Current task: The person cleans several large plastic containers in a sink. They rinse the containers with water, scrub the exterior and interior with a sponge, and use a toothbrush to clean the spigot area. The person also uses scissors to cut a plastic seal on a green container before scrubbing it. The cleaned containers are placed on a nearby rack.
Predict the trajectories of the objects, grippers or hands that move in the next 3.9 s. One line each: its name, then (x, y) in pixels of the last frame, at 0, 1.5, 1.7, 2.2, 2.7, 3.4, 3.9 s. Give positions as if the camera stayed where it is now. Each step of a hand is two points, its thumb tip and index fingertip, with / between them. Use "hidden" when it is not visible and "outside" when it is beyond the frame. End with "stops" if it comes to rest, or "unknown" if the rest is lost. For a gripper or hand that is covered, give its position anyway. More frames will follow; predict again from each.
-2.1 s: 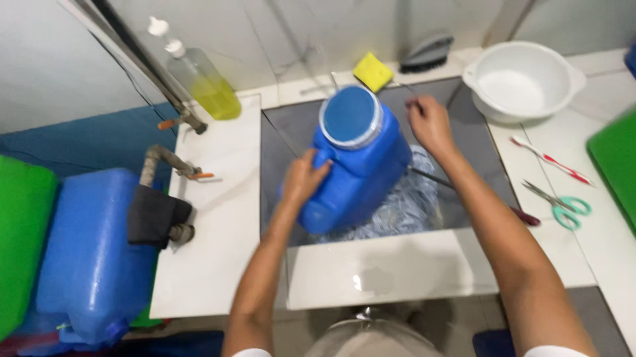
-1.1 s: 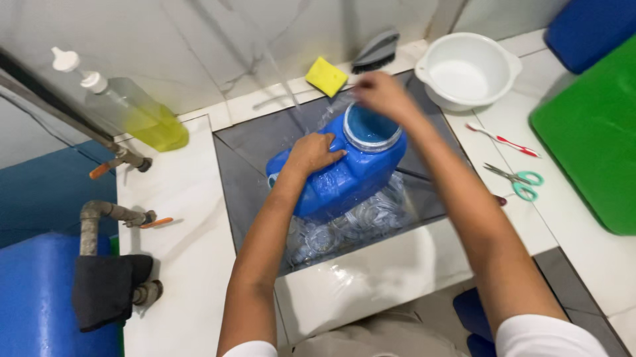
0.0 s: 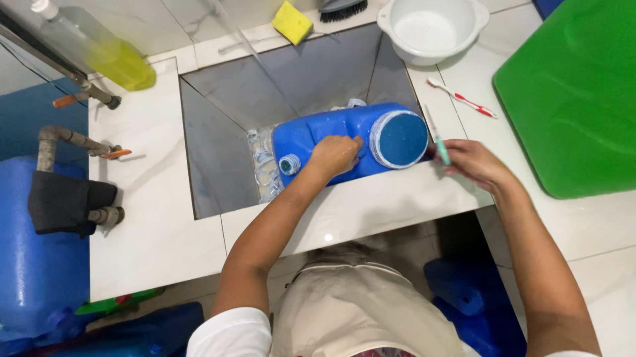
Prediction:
large blue plastic water jug: (346, 144) (334, 150) (304, 146) (283, 141) (285, 134) stops
round blue screw cap: (401, 139) (385, 146) (338, 127) (219, 96) (218, 100) (231, 94) (236, 97)
teal-handled scissors: (438, 144) (401, 93) (391, 78) (330, 115) (321, 135) (304, 147) (296, 153)
large clear plastic seal band: (393, 166) (410, 163) (383, 150) hidden hidden hidden hidden
small clear plastic seal: (289, 165) (270, 174) (240, 177) (276, 171) (307, 130) hidden hidden
left hand: (356, 159)/(352, 147) (338, 167)/(332, 155) (300, 156)/(291, 143) (254, 118)/(256, 121) (259, 94)/(262, 99) (278, 102)/(282, 107) (286, 101)/(288, 108)
right hand: (443, 154)/(436, 152) (401, 103)/(405, 91) (404, 87)/(408, 78) (337, 117)/(340, 132) (335, 128)/(331, 158) (330, 145)/(326, 136) (326, 150)/(322, 143)

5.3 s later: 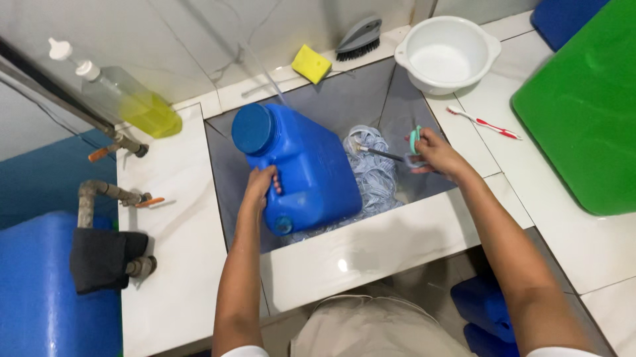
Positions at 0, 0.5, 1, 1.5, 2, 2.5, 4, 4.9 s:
large blue plastic water jug: (303, 171) (318, 175) (313, 171) (328, 157) (336, 150) (332, 162) (290, 195) (295, 185)
round blue screw cap: (252, 128) (305, 126) (319, 130) (355, 113) (367, 91) (366, 126) (229, 170) (249, 158)
teal-handled scissors: (415, 144) (480, 141) stops
yellow scrub sponge: (311, 63) (311, 63) (304, 65) (442, 74) (354, 88) (334, 104) (278, 144) (285, 148)
left hand: (277, 166)/(275, 169) (292, 174)/(287, 163) (304, 176)/(292, 162) (327, 154)/(317, 142) (346, 140)/(337, 134) (341, 158)/(330, 146) (237, 192)/(235, 209) (244, 189)/(244, 194)
right hand: (412, 145)/(412, 139) (484, 147)/(494, 147) (310, 64)/(313, 45) (435, 80)/(445, 73) (361, 100)/(357, 86) (337, 117)/(336, 112) (288, 158)/(285, 150) (291, 169)/(290, 151)

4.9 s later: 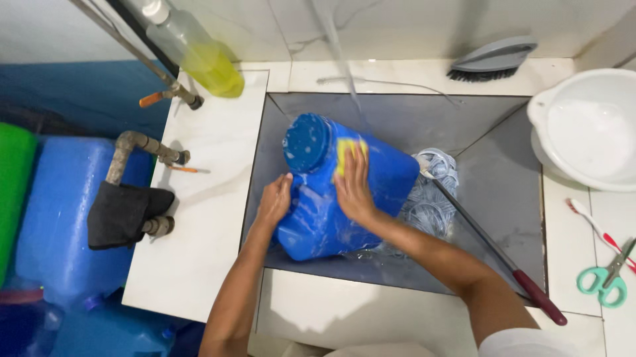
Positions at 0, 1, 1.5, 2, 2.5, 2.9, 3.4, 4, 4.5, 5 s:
large blue plastic water jug: (343, 188) (408, 181) (376, 201) (364, 205) (336, 204) (340, 202) (345, 191) (359, 182) (369, 174) (374, 173)
round blue screw cap: (306, 142) (367, 220) (305, 215) (273, 227) (267, 238) (273, 238) (296, 224) (317, 217) (322, 194) (396, 114)
yellow scrub sponge: (347, 154) (484, 127) (395, 152) (390, 143) (350, 146) (312, 175) (398, 192) (594, 136) stops
left hand: (289, 174)/(288, 176) (404, 164)/(394, 134) (371, 175)/(364, 154) (325, 194)/(317, 175) (274, 170)/(275, 177) (278, 168)/(278, 175) (292, 152)/(286, 159) (322, 142)/(315, 141) (352, 129)/(340, 103) (358, 122)/(344, 134)
right hand: (345, 174)/(351, 154) (465, 126)/(462, 120) (412, 142)/(412, 146) (386, 141)/(380, 141) (345, 164)/(348, 154) (317, 188)/(322, 168) (403, 188)/(402, 177) (380, 76)/(376, 79) (346, 72)/(339, 80) (341, 61)/(340, 68)

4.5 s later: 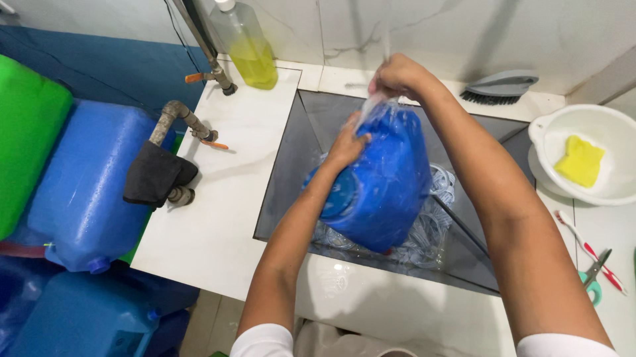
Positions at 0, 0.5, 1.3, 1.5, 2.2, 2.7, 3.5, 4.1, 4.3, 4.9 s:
large blue plastic water jug: (380, 178) (385, 177) (370, 179) (384, 165) (409, 179) (423, 186) (396, 191) (357, 204) (354, 209) (352, 217)
round blue screw cap: (333, 191) (414, 127) (358, 123) (412, 118) (472, 131) (491, 177) (504, 150) (376, 116) (393, 120) (400, 100)
round translucent inner lid: hidden hidden hidden hidden hidden hidden (439, 205) (378, 207) (365, 216) (371, 227)
left hand: (370, 135)/(361, 110) (377, 128)/(361, 139) (341, 161)/(331, 151) (378, 134)/(372, 113) (418, 169)/(415, 158) (425, 174)/(425, 167) (382, 192)/(379, 178) (332, 206)/(326, 196) (317, 214)/(320, 201) (367, 203)/(369, 196)
right hand: (375, 81)/(368, 88) (373, 71)/(371, 77) (381, 78)/(385, 82) (378, 74)/(374, 80) (433, 133)/(467, 104) (453, 163)/(462, 157) (503, 149)/(489, 113) (369, 123)/(375, 117) (368, 128)/(374, 121) (383, 132)/(377, 126)

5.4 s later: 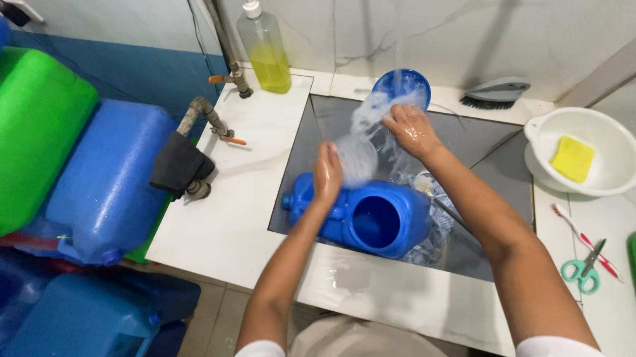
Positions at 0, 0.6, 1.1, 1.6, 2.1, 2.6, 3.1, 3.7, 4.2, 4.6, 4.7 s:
large blue plastic water jug: (360, 215) (360, 215) (356, 216) (384, 217) (378, 188) (377, 175) (385, 173) (391, 183) (409, 194) (430, 222) (431, 223)
round blue screw cap: (401, 93) (432, 151) (305, 147) (267, 150) stops
yellow scrub sponge: (572, 159) (572, 159) (572, 159) (572, 159) (574, 157) (546, 159) (550, 141) (381, 113) (440, 168) (476, 223) hidden
round translucent inner lid: (355, 161) (393, 165) hidden hidden hidden hidden hidden hidden hidden hidden hidden
left hand: (336, 145)/(335, 143) (399, 141)/(404, 136) (306, 164)/(299, 155) (358, 228)/(357, 201) (334, 177)/(326, 172) (344, 178)/(342, 165) (350, 169)/(345, 160) (380, 161)/(367, 159) (405, 191)/(401, 181) (422, 228)/(425, 223) (420, 233)/(423, 228)
right hand: (392, 128)/(384, 120) (445, 136)/(442, 130) (374, 198)/(369, 162) (445, 209)/(421, 187) (546, 164)/(559, 156) (523, 150)/(532, 144) (537, 124)/(537, 123) (383, 103)/(379, 101) (424, 133)/(407, 161) (513, 189)/(467, 190) (503, 204)/(461, 203)

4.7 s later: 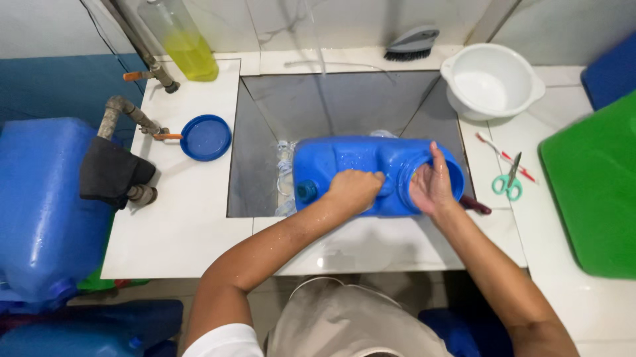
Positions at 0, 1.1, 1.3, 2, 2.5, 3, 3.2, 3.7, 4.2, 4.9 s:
large blue plastic water jug: (376, 176) (377, 172) (374, 171) (378, 193) (373, 192) (363, 173) (359, 174) (365, 169) (366, 171) (339, 156)
left hand: (369, 187)/(371, 182) (363, 237)/(359, 242) (363, 237)/(359, 242) (358, 259)/(356, 260) (346, 252)/(344, 250) (366, 195)/(368, 192) (361, 193)/(363, 189) (355, 228)/(353, 227) (353, 219)/(352, 218) (327, 163)/(324, 152)
right hand: (432, 144)/(399, 153) (374, 183)/(357, 180) (370, 184)/(353, 181) (379, 156)/(375, 150) (368, 149)/(371, 141) (395, 180)/(401, 172) (402, 200)/(406, 194) (368, 167)/(351, 162) (390, 174)/(372, 168) (458, 103)/(448, 100)

